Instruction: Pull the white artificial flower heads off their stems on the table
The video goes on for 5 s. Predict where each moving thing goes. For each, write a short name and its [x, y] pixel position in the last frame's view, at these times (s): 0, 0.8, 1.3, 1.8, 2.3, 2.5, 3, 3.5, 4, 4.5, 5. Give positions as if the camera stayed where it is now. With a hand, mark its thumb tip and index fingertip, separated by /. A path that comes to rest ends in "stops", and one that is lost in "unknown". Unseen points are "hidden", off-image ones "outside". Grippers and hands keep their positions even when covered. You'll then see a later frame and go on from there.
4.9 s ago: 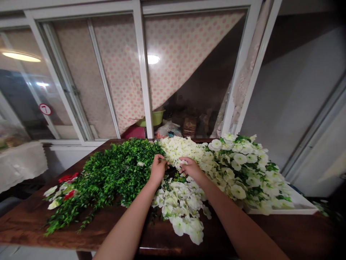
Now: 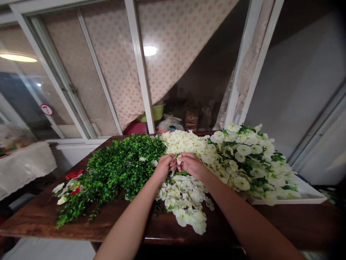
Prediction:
white artificial flower with green sprig: [179, 160] [179, 161] [179, 159] [178, 159] [178, 159] [178, 159] [178, 160] [179, 158] [214, 134] [249, 117] hidden
left hand: [175, 158]/[171, 164] [176, 159]/[172, 164] [176, 158]/[172, 164] [177, 159]/[172, 164] [176, 159]/[172, 164] [176, 158]/[173, 164] [177, 159]/[173, 165] [176, 155]/[177, 164] [171, 151]/[176, 158] [174, 154]/[176, 159] [176, 156]/[177, 160]
right hand: [178, 159]/[180, 161] [179, 161]/[180, 163] [178, 159]/[181, 161] [178, 159]/[180, 161] [178, 159]/[179, 161] [178, 159]/[179, 161] [178, 159]/[179, 162] [180, 157]/[181, 160] [213, 135]/[214, 138] [245, 116]/[253, 119] [244, 117]/[257, 113]

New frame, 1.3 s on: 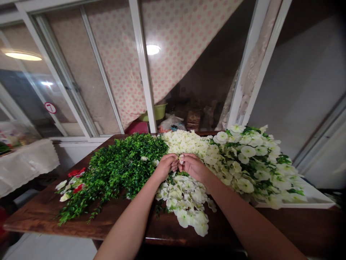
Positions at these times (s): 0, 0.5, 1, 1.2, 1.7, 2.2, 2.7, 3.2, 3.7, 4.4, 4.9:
white artificial flower with green sprig: [181, 159] [181, 159] [180, 159] [180, 159] [181, 160] [182, 158] [218, 134] [255, 117] hidden hidden hidden
left hand: [178, 158]/[174, 163] [179, 159]/[174, 164] [178, 158]/[174, 164] [178, 158]/[175, 164] [179, 159]/[175, 165] [178, 155]/[179, 164] [173, 151]/[178, 157] [176, 153]/[178, 158] [178, 156]/[179, 160] [179, 161]/[178, 165] [180, 159]/[180, 164]
right hand: [181, 159]/[183, 161] [180, 159]/[182, 161] [180, 159]/[181, 161] [180, 159]/[181, 161] [180, 159]/[181, 161] [182, 157]/[183, 160] [217, 136]/[218, 138] [251, 117]/[259, 120] [249, 117]/[264, 114] [187, 163]/[187, 163] [182, 156]/[182, 159]

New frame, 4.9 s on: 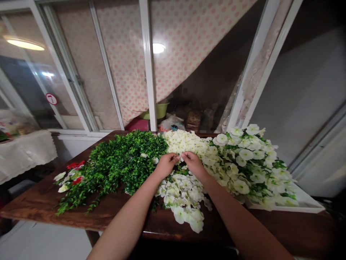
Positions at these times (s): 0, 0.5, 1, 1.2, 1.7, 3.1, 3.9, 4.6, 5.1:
left hand: [180, 158]/[180, 162] [178, 156]/[178, 161] [174, 178]/[164, 177] [171, 178]/[166, 178] [172, 155]/[171, 157] [180, 156]/[176, 162] stops

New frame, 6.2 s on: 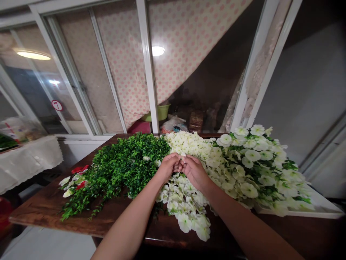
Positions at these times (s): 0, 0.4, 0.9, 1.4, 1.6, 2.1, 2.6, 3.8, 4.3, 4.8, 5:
white artificial flower with green sprig: [183, 156] [182, 156] [183, 157] [190, 155] [217, 136] [267, 108] [251, 121] hidden hidden hidden hidden
left hand: [181, 157]/[180, 163] [181, 157]/[180, 163] [180, 156]/[178, 162] [176, 152]/[185, 162] [171, 148]/[180, 156] [174, 150]/[179, 157] [175, 151]/[180, 159] [184, 169]/[182, 171] [181, 178]/[183, 172] [181, 164]/[178, 159] [176, 155]/[175, 157]
right hand: [183, 158]/[184, 162] [183, 158]/[183, 162] [183, 158]/[183, 162] [190, 152]/[195, 159] [218, 137]/[218, 138] [262, 108]/[268, 112] [257, 118]/[269, 121] [192, 161]/[193, 165] [193, 155]/[194, 159] [189, 159]/[189, 158] [184, 163]/[184, 163]

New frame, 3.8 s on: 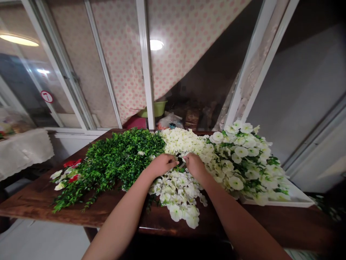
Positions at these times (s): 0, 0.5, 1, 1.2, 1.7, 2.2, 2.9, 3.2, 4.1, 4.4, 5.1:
white artificial flower head: [183, 158] [186, 154] [181, 155] [178, 159] [169, 194] [173, 168] [177, 159] [181, 153] [184, 153] [182, 154] [179, 155]
left hand: [178, 163]/[176, 166] [174, 172]/[177, 167] [175, 159]/[172, 154] [170, 150]/[169, 152] [157, 142]/[158, 144] [152, 142]/[152, 144] [158, 144]/[159, 147] [176, 152]/[179, 154] [174, 156]/[178, 156] [173, 157]/[174, 162] [176, 153]/[173, 161]
right hand: [185, 156]/[186, 160] [187, 151]/[187, 155] [182, 154]/[182, 154] [177, 158]/[178, 158] [169, 198]/[167, 197] [175, 169]/[174, 170] [177, 159]/[177, 161] [182, 153]/[183, 155] [184, 150]/[185, 152] [182, 151]/[182, 154] [179, 155]/[178, 158]

